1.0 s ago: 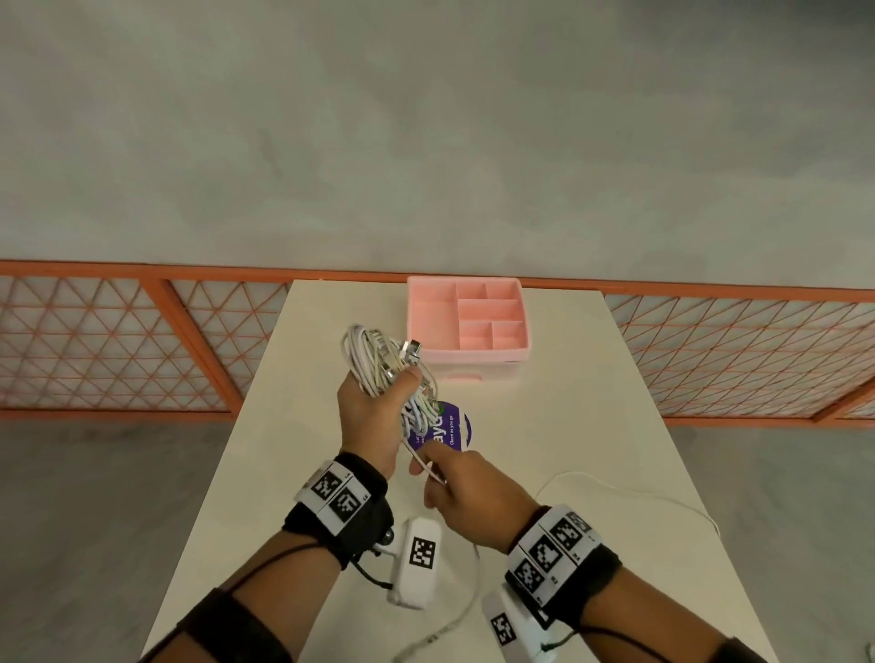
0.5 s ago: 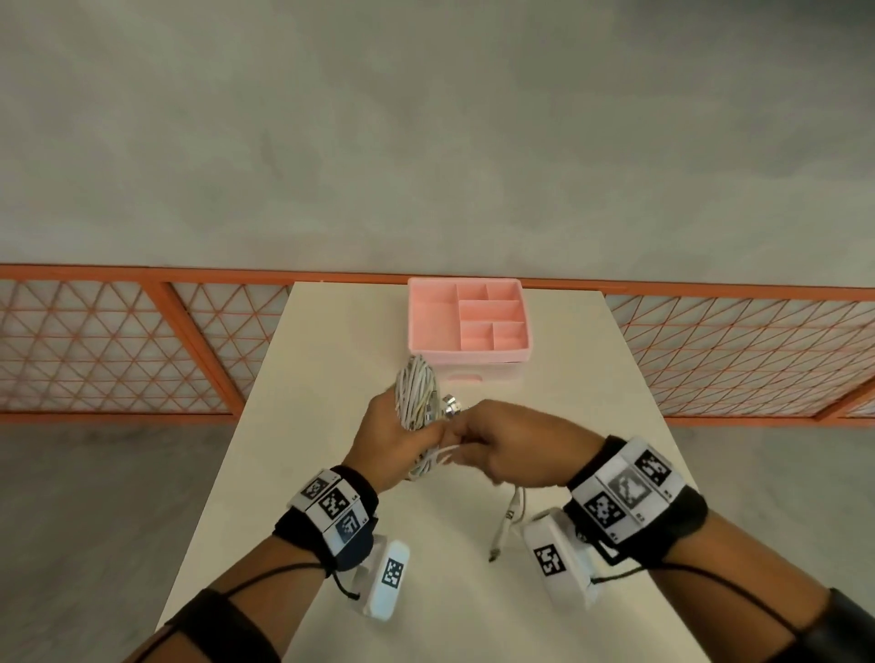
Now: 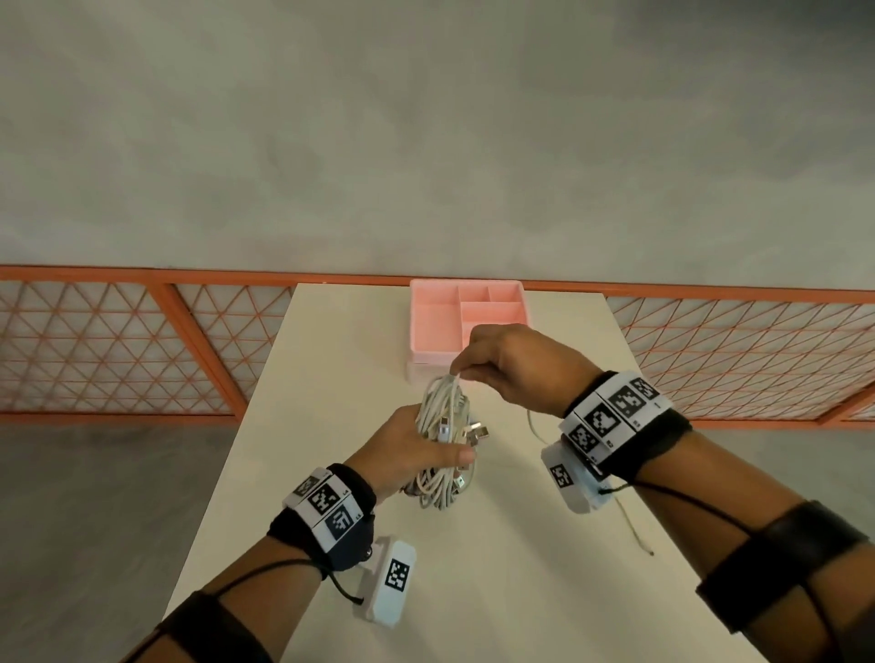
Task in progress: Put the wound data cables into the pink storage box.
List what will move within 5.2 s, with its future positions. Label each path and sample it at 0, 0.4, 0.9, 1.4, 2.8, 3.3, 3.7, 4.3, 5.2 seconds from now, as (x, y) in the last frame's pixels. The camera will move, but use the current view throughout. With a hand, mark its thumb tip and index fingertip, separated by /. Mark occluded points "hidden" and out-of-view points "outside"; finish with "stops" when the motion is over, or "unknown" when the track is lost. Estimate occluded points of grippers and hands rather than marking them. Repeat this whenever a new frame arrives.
coiled bundle of white data cables: (443, 442) (453, 437) (442, 428) (443, 418) (452, 481) (454, 477) (462, 460) (455, 447) (466, 440)
left hand: (475, 450)/(469, 432) (455, 427)/(467, 435) (437, 400)/(448, 412) (436, 383)/(438, 397) (460, 442)/(481, 463) (457, 439)/(480, 451) (468, 408)/(494, 443) (455, 420)/(475, 437) (439, 413)/(461, 427)
right hand: (461, 369)/(450, 368) (465, 369)/(448, 366) (472, 395)/(455, 382) (467, 423)/(452, 440) (460, 400)/(485, 417) (488, 375)/(495, 388) (481, 374)/(476, 396) (482, 394)/(436, 414) (468, 408)/(472, 411)

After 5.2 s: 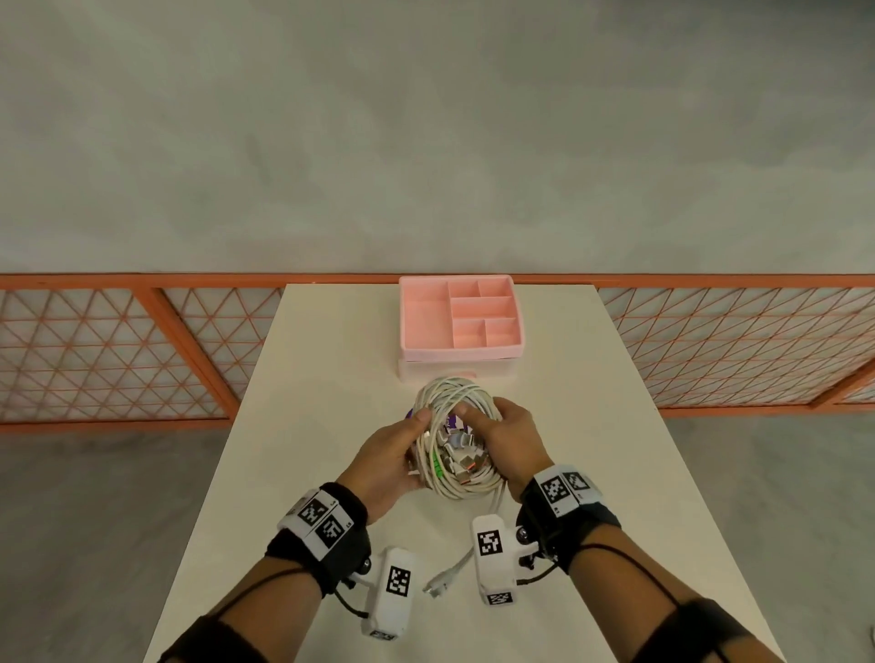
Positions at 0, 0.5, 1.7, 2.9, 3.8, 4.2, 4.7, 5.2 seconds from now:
coiled bundle of white data cables: (457, 437) (508, 360) (419, 445) (390, 446) (389, 457) (432, 400) (468, 397) (474, 394)
translucent drawer of the pink storage box: (461, 368) (461, 368) (461, 368) (462, 358) (463, 394) (465, 396) (470, 384) (469, 379)
left hand: (429, 411)/(451, 424) (511, 551)/(511, 568) (414, 436)/(410, 425) (384, 442)/(380, 435) (377, 449)/(378, 443) (421, 394)/(423, 388) (464, 386)/(444, 393) (476, 376)/(447, 385)
right hand: (457, 405)/(462, 408) (523, 333)/(529, 356) (425, 450)/(427, 442) (466, 366)/(460, 381) (469, 425)/(459, 430) (469, 429)/(461, 435) (470, 436)/(461, 441) (469, 430)/(458, 443)

